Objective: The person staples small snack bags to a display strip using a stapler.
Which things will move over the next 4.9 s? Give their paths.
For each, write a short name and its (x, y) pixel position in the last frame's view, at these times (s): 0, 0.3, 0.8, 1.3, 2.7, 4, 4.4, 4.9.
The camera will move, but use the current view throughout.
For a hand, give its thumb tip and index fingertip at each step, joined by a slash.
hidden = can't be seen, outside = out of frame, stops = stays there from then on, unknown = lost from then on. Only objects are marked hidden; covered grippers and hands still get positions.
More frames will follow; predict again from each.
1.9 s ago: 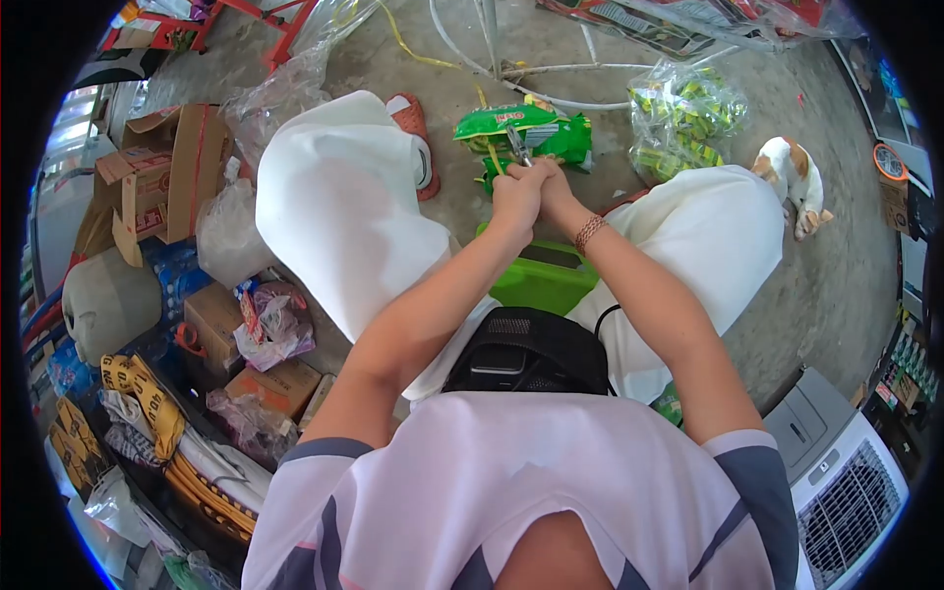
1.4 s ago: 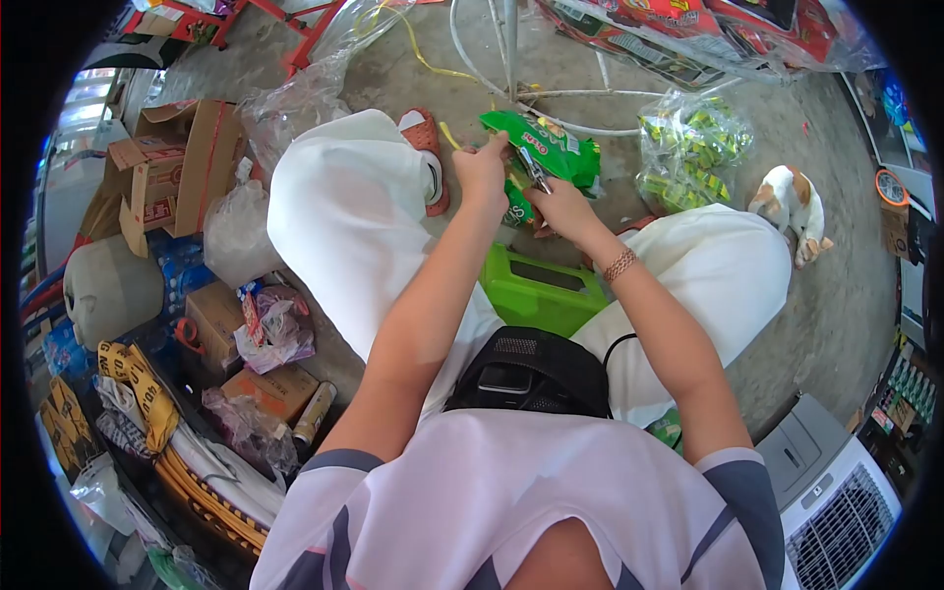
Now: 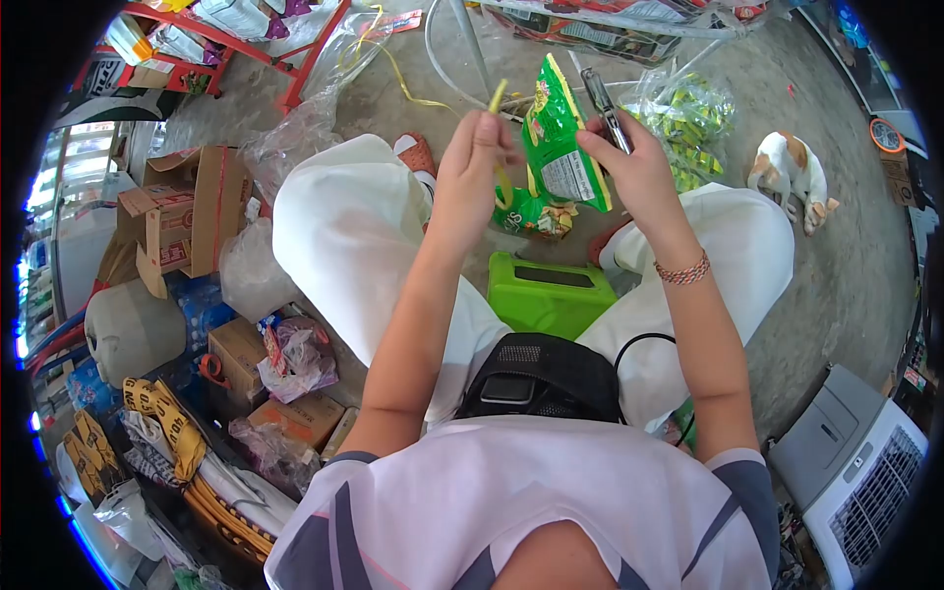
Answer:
metal plier-style stapler / punch: (605, 108) (604, 105) (587, 114) (583, 120) (568, 141) (789, 104) (863, 214) (856, 176)
yellow plastic strip: (496, 103) (512, 112) (437, 112) (439, 111) (446, 111) (633, 125) (626, 116) (640, 104)
green Marty's snack bag: (562, 137) (560, 136) (551, 150) (549, 158) (550, 168) (532, 171) (450, 143) (444, 95)
left hand: (488, 116)/(505, 131) (505, 126)/(510, 116) (528, 146)/(522, 136) (531, 149)/(526, 138) (530, 154)/(528, 132) (517, 156)/(505, 142) (423, 116)/(421, 102) (484, 102)/(476, 77)
right hand: (583, 138)/(589, 133) (580, 135)/(582, 132) (566, 149)/(568, 141) (563, 156)/(565, 147) (557, 169)/(564, 152) (766, 101)/(755, 95) (854, 194)/(847, 188) (836, 176)/(829, 163)

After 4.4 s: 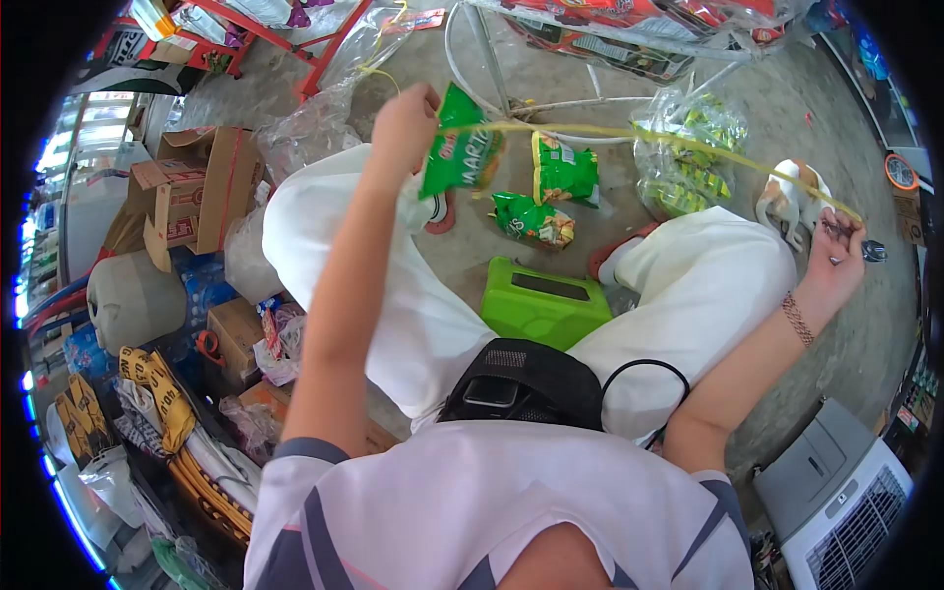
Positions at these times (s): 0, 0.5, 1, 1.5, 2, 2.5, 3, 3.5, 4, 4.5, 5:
metal plier-style stapler / punch: (867, 251) (862, 211) (565, 168) hidden hidden hidden (701, 139) (688, 137) (728, 164) (656, 235) (656, 156)
yellow plastic strip: (634, 133) (645, 122) (520, 69) (368, 126) (438, 40) (327, 42) (469, 37) (469, 29) (500, 48) (504, 138) (452, 129)
green Marty's snack bag: (462, 145) (465, 94) (401, 98) stops
green Marty's snack bag: (565, 170) (565, 170) (565, 170) (582, 171) (609, 174) (590, 149) (526, 181) (517, 178) (595, 150) (582, 129) (573, 105)
left hand: (431, 118)/(430, 104) (492, 109)/(487, 82) (511, 88)/(509, 107) (471, 67)/(468, 97) (468, 92)/(471, 89) (492, 139)/(375, 82) (540, 98)/(482, 85) (533, 90)/(485, 77) (521, 84)/(489, 82) (542, 100)/(556, 116) (572, 138)/(559, 106)
right hand: (859, 229)/(853, 223) (841, 209)/(835, 196) (571, 182)/(583, 168) (547, 172)/(569, 154) (706, 144)/(673, 108) (639, 161)/(591, 149) (628, 170)/(661, 167) (629, 175)/(654, 175) (671, 152)/(686, 162) (650, 198)/(655, 184) (621, 149)/(612, 152)

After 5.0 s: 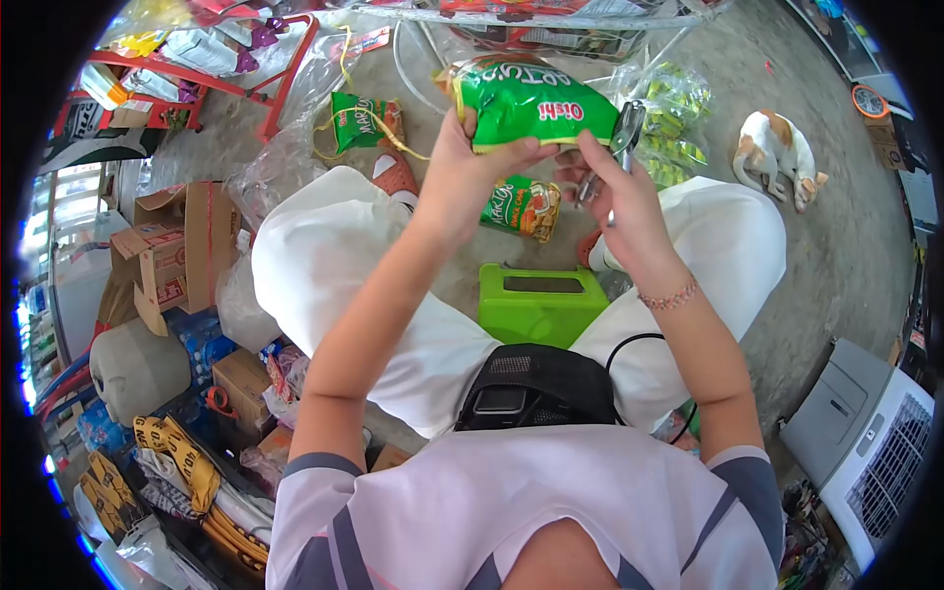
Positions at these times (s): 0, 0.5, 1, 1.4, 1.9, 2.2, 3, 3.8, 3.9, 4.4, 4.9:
metal plier-style stapler / punch: (624, 140) (616, 134) (617, 132) (656, 144) (617, 128) (610, 118) (596, 140) (600, 205) (570, 215) (557, 207) (547, 202)
yellow plastic strip: (413, 152) (444, 183) (424, 166) (409, 171) (394, 176) (382, 180) (386, 186) (388, 193) (392, 192) (395, 196) (397, 198)
green Marty's snack bag: (531, 103) (542, 147) (509, 142) (497, 96) (473, 100) (469, 107) (478, 112) (487, 116) stops
left hand: (536, 139)/(517, 107) (521, 168)/(536, 169) (533, 200)/(526, 189) (534, 182)/(507, 152) (494, 174)/(495, 155) (486, 177)/(476, 154) (493, 179)/(471, 152) (499, 180)/(476, 151) (500, 179)/(481, 150) stops
right hand: (587, 140)/(579, 144) (562, 153)/(585, 154) (567, 171)/(585, 155) (588, 167)/(600, 125) (554, 150)/(565, 122) (542, 153)/(570, 146) (529, 181)/(561, 171) (575, 245)/(571, 226) (568, 254)/(552, 232) (559, 244)/(540, 228) (546, 235)/(534, 227)

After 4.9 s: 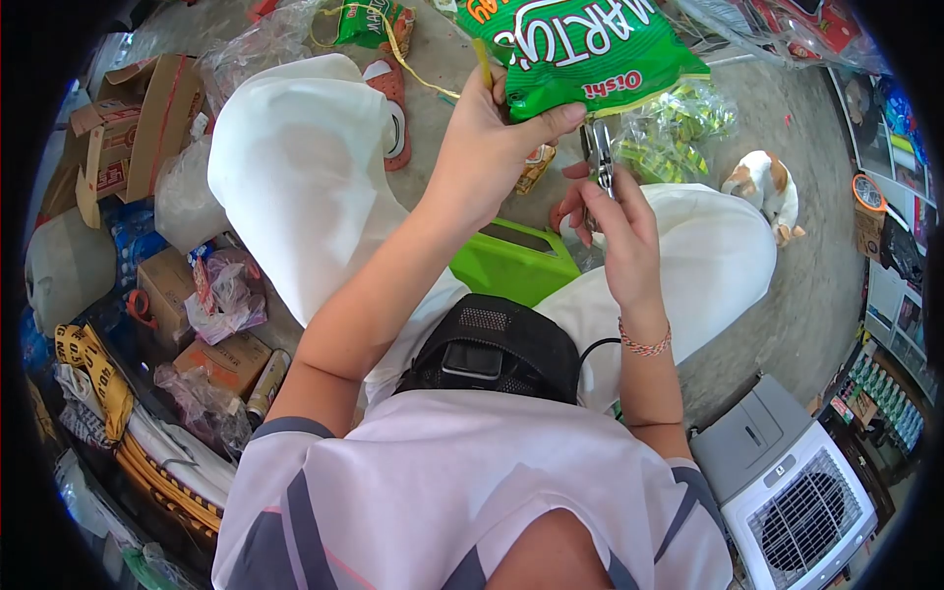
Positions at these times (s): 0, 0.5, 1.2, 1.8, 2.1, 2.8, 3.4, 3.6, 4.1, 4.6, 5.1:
metal plier-style stapler / punch: (599, 155) (605, 158) (609, 163) (605, 160) (600, 161) (596, 159) (597, 146) (592, 143) (618, 121) (576, 101) (682, 103)
yellow plastic strip: (435, 88) (443, 83) (439, 88) (445, 88) (450, 88) (450, 89) (454, 107) (464, 82) (446, 93) (428, 93) (440, 81)
green Marty's snack bag: (584, 44) (590, 49) (587, 53) (574, 57) (570, 58) (569, 63) (570, 97) (569, 85) (554, 124) (546, 109) (591, 124)
left hand: (577, 109)/(556, 65) (588, 122)/(567, 80) (590, 132)/(567, 87) (594, 131)/(563, 90) (588, 127)/(570, 87) (597, 138)/(546, 91) (619, 188)/(567, 141) (588, 108)/(554, 109) (502, 78)/(513, 107) (543, 78)/(544, 83) (580, 102)/(577, 92)
right hand: (588, 188)/(572, 175) (582, 181)/(576, 177) (588, 192)/(578, 179) (582, 174)/(576, 169) (572, 173)/(571, 176) (572, 173)/(570, 187) (573, 158)/(565, 168) (569, 153)/(567, 161) (589, 144)/(605, 146) (574, 118)/(580, 116) (628, 132)/(644, 128)

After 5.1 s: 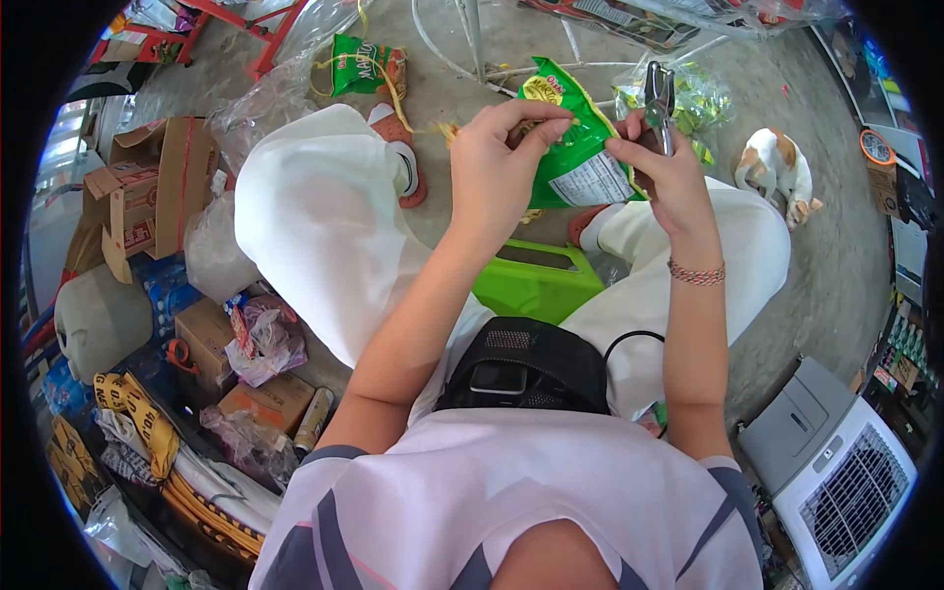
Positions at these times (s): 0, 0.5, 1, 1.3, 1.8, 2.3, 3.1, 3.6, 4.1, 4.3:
metal plier-style stapler / punch: (659, 103) (640, 117) (639, 117) (660, 115) (658, 119) (653, 124) (633, 141) (647, 135) (655, 123) (650, 123)
green Marty's snack bag: (575, 143) (561, 153) (564, 165) (561, 153) (561, 164) (567, 169) (571, 179) (572, 178) (575, 182) (580, 182)
left hand: (559, 125)/(555, 115) (557, 125)/(554, 115) (571, 138)/(569, 126) (577, 132)/(570, 112) (568, 141)/(570, 130) (566, 148)/(569, 140) (576, 155)/(568, 137) (577, 152)/(570, 133) (570, 145)/(544, 112) (566, 143)/(541, 117)
right hand: (613, 143)/(628, 136) (584, 162)/(603, 144) (583, 146)/(601, 138) (600, 143)/(615, 132) (596, 153)/(614, 137) (595, 159)/(610, 146) (596, 166)/(610, 155) (595, 160)/(614, 150) (598, 152)/(618, 147) (593, 152)/(614, 147)

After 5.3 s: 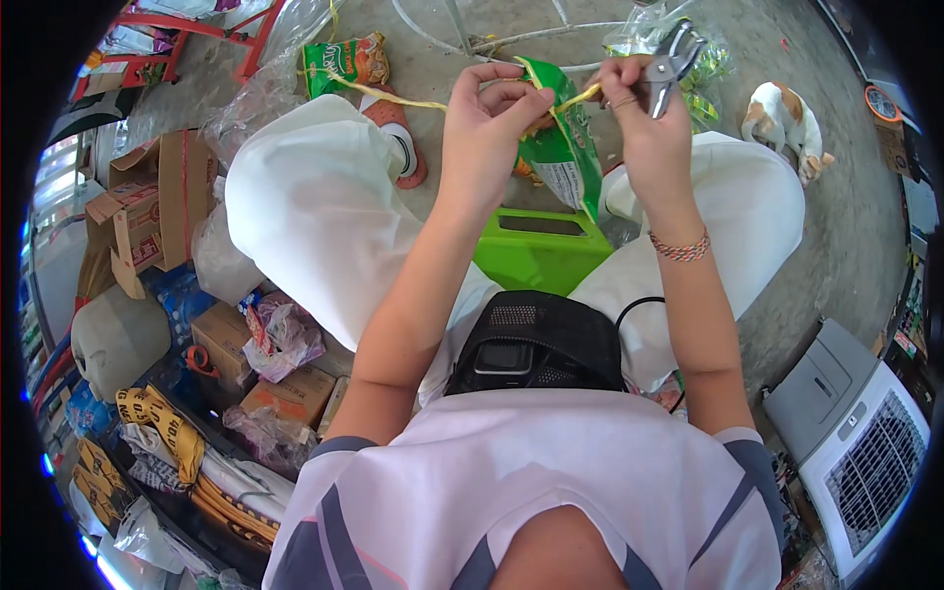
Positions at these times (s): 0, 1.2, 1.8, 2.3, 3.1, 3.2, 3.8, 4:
metal plier-style stapler / punch: (668, 66) (788, 61) (751, 64) (771, 64) (736, 74) (726, 73) (701, 80) (690, 82)
yellow plastic strip: (578, 99) (600, 15) (601, 27) (657, 44) (529, 12) (522, 16) outside outside
green Marty's snack bag: (559, 140) (441, 21) (429, 13) stops
green Marty's snack bag: (527, 171) (527, 171) (536, 136) (745, 141) (685, 148) (682, 151) (647, 60) (646, 62)
left hand: (546, 92)/(516, 72) (429, 87)/(416, 92) (485, 135)/(481, 132) (604, 95)/(607, 89) (618, 71)/(606, 67) (611, 71)/(597, 67) (540, 6)/(539, 19) (543, 9)/(544, 28)
right hand: (608, 78)/(620, 78) (762, 72)/(765, 69) (714, 70)/(718, 67) (723, 64)/(729, 67) (676, 115)/(701, 95) (663, 120)/(688, 93) (628, 135)/(647, 70) (617, 141)/(634, 64)

